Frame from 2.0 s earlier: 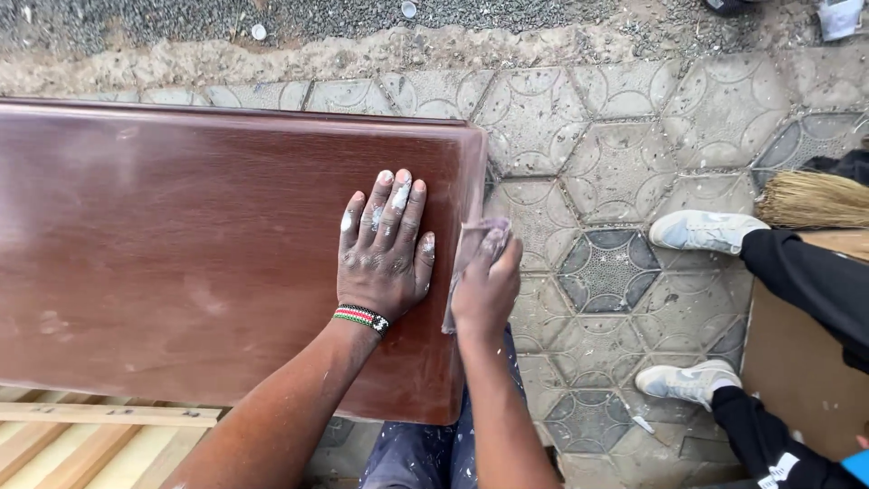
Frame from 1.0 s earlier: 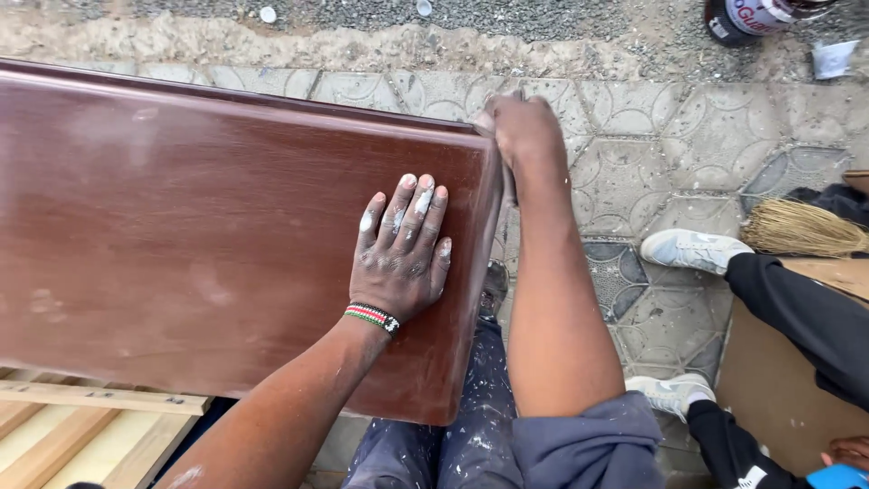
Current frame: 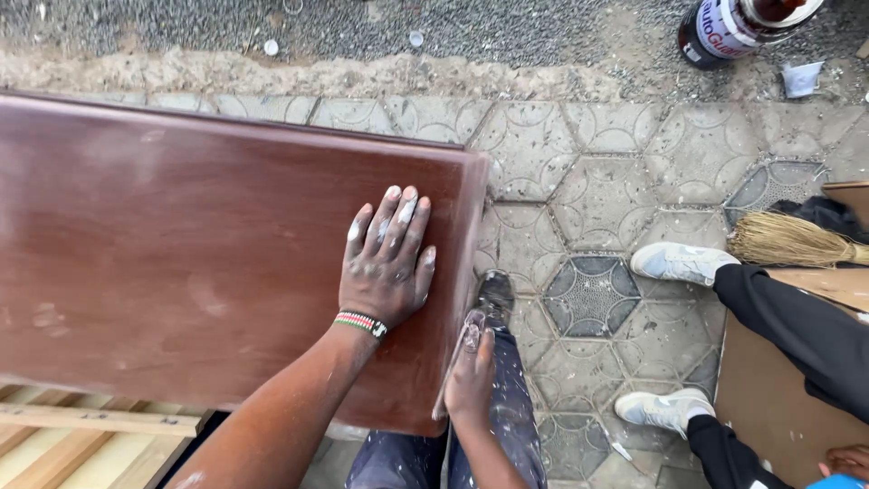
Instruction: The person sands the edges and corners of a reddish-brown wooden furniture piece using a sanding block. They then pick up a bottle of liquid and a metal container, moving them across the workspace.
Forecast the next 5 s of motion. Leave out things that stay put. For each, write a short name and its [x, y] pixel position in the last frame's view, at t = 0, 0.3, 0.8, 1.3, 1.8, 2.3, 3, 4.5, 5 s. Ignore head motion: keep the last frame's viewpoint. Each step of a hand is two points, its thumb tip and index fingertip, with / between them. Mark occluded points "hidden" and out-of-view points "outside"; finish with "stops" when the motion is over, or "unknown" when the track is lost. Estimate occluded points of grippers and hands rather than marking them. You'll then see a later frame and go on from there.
folded pinkish sandpaper: [460, 353] [540, 296] [499, 331] [467, 247] [490, 173] [488, 164] [482, 171] [474, 228] [468, 236]
left hand: [431, 244]/[428, 197] [437, 249]/[430, 200] [483, 239]/[455, 185] [464, 148]/[449, 157] [468, 145]/[451, 157] [468, 145]/[452, 156] [467, 141]/[452, 154] stops
right hand: [472, 334]/[487, 322] [533, 292]/[544, 284] [501, 331]/[495, 306] [465, 256]/[459, 238] [494, 187]/[483, 169] [499, 179]/[488, 168] [494, 200]/[487, 180] [469, 261]/[471, 223] [462, 265]/[463, 230]

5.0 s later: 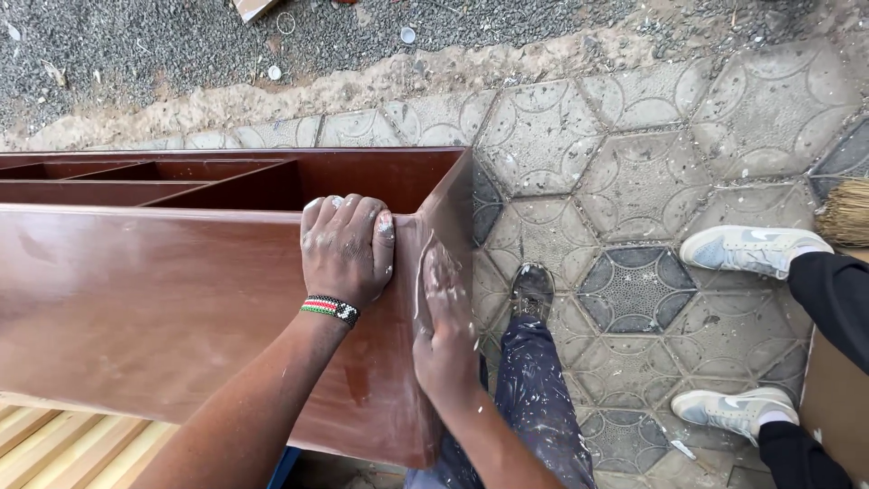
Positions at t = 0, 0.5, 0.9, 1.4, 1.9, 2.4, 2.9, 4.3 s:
folded pinkish sandpaper: [430, 285] [422, 287] [448, 295] [441, 281] [441, 246] [433, 303] [437, 310] [427, 283]
right hand: [425, 316]/[424, 281] [418, 317]/[412, 277] [457, 303]/[453, 280] [432, 247]/[447, 234] [427, 219]/[439, 217] [431, 278]/[440, 281] [429, 277]/[433, 283] [404, 313]/[401, 275]

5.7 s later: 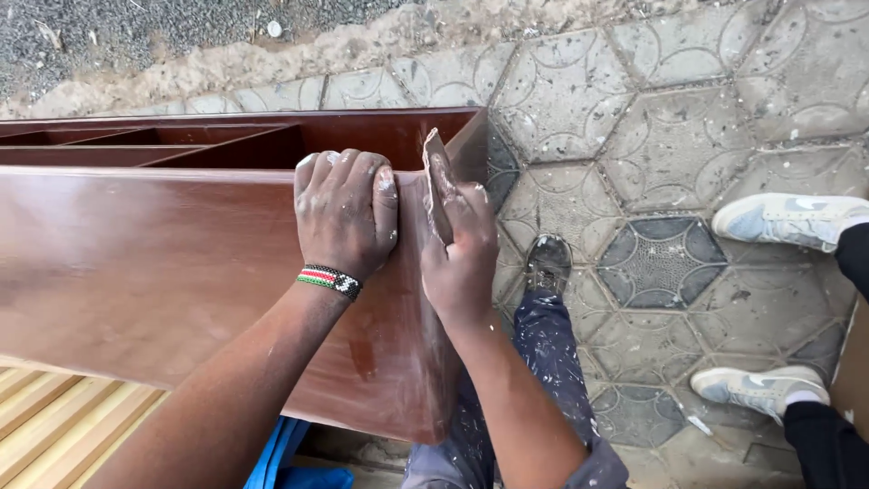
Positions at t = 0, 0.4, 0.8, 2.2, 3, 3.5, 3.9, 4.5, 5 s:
folded pinkish sandpaper: [437, 187] [437, 208] [437, 199] [442, 244] [445, 260] [446, 201] [463, 246] [458, 203] [453, 260]
right hand: [435, 224]/[436, 205] [434, 244]/[432, 226] [437, 244]/[433, 225] [440, 262]/[438, 249] [412, 287]/[420, 254] [453, 226]/[449, 208] [439, 228]/[470, 209] [431, 192]/[454, 166] [425, 230]/[447, 207]

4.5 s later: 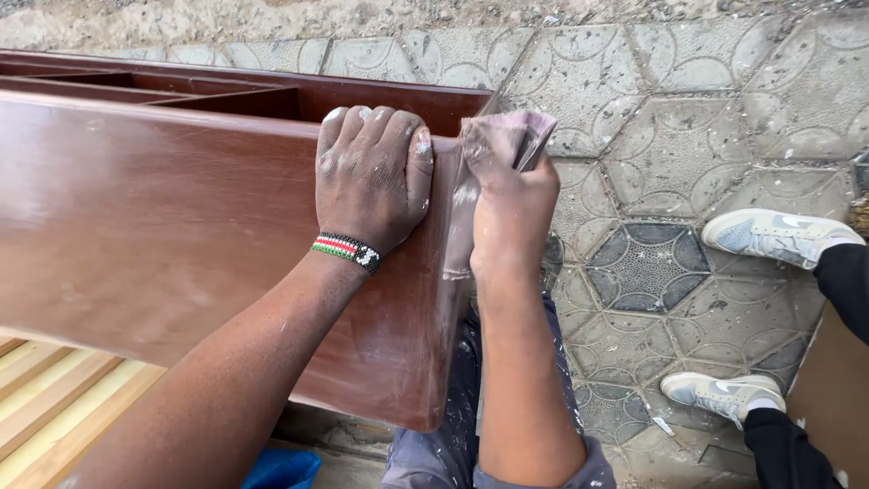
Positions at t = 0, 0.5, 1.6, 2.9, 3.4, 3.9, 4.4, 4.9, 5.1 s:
folded pinkish sandpaper: [486, 179] [474, 240] [470, 243] [471, 219] [477, 246] [500, 148] [455, 201] [447, 255] [454, 190]
right hand: [461, 164]/[485, 140] [449, 206]/[471, 184] [448, 203]/[462, 195] [458, 211]/[473, 179] [461, 217]/[478, 192] [497, 119]/[507, 106] [443, 220]/[443, 190] [419, 277]/[419, 234] [422, 217]/[443, 171]

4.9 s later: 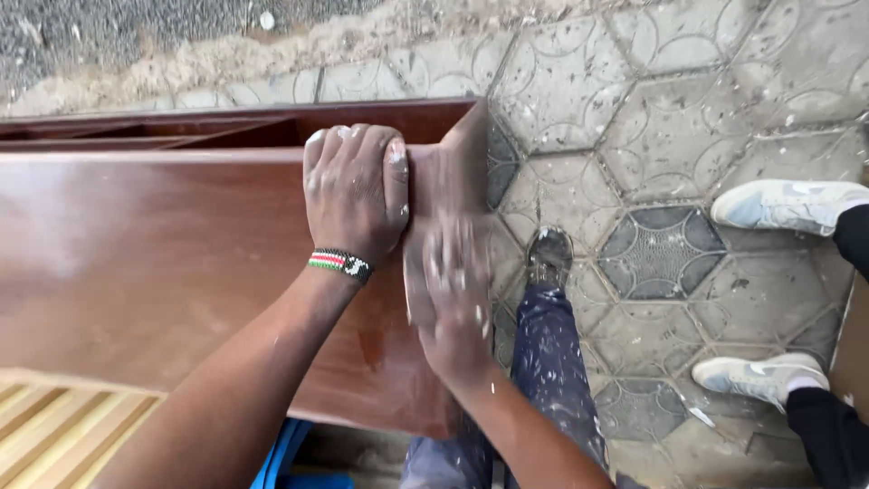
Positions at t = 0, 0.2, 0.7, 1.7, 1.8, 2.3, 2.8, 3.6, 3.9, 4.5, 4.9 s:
folded pinkish sandpaper: [445, 266] [444, 204] [505, 309] [443, 338] [457, 376] [550, 349] [533, 362] [449, 273] [449, 260] [536, 157] [370, 184]
left hand: [393, 148]/[396, 157] [393, 153]/[399, 152] [462, 170]/[409, 170] [423, 65]/[419, 120] [421, 84]/[425, 113] [465, 341]/[471, 300] [433, 141]/[427, 144] [428, 137]/[425, 149] [420, 111]/[428, 133] [382, 261]/[370, 211] [224, 336]/[223, 317]
right hand: [421, 291]/[416, 249] [417, 232]/[431, 187] [496, 322]/[517, 290] [441, 356]/[452, 309] [456, 390]/[466, 350] [561, 357]/[566, 340] [535, 378]/[542, 339] [444, 295]/[452, 237] [427, 273]/[458, 223] [480, 207]/[496, 158] [338, 208]/[325, 176]

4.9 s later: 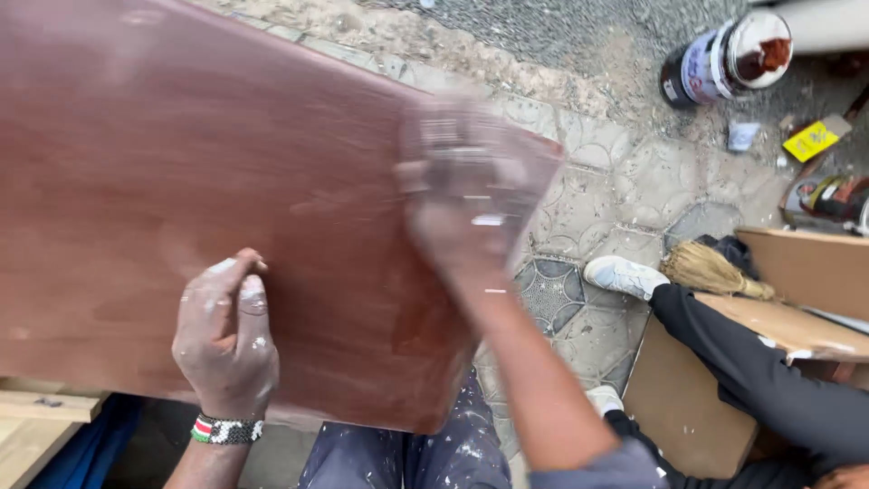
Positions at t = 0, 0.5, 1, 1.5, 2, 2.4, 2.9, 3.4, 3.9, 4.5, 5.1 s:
folded pinkish sandpaper: [464, 156] [405, 401] [418, 430] [541, 422] [357, 401] [160, 368] [345, 364] [356, 335] [501, 252] [526, 209] [541, 272]
left hand: [246, 275]/[250, 250] [278, 374]/[296, 399] [317, 452]/[303, 443] [396, 428]/[368, 395] [272, 464]/[268, 425] [219, 457]/[226, 429] [117, 465]/[128, 441] [170, 451]/[191, 471] [306, 424]/[325, 417] [449, 352]/[464, 357] [550, 170]/[526, 154]
right hand: [416, 169]/[417, 133] [383, 424]/[363, 394] [431, 326]/[431, 291] [520, 443]/[538, 397] [346, 419]/[305, 390] [119, 385]/[89, 343] [301, 359]/[322, 315] [303, 344]/[299, 330] [472, 226]/[522, 197] [514, 193]/[546, 156] [540, 256]/[529, 249]

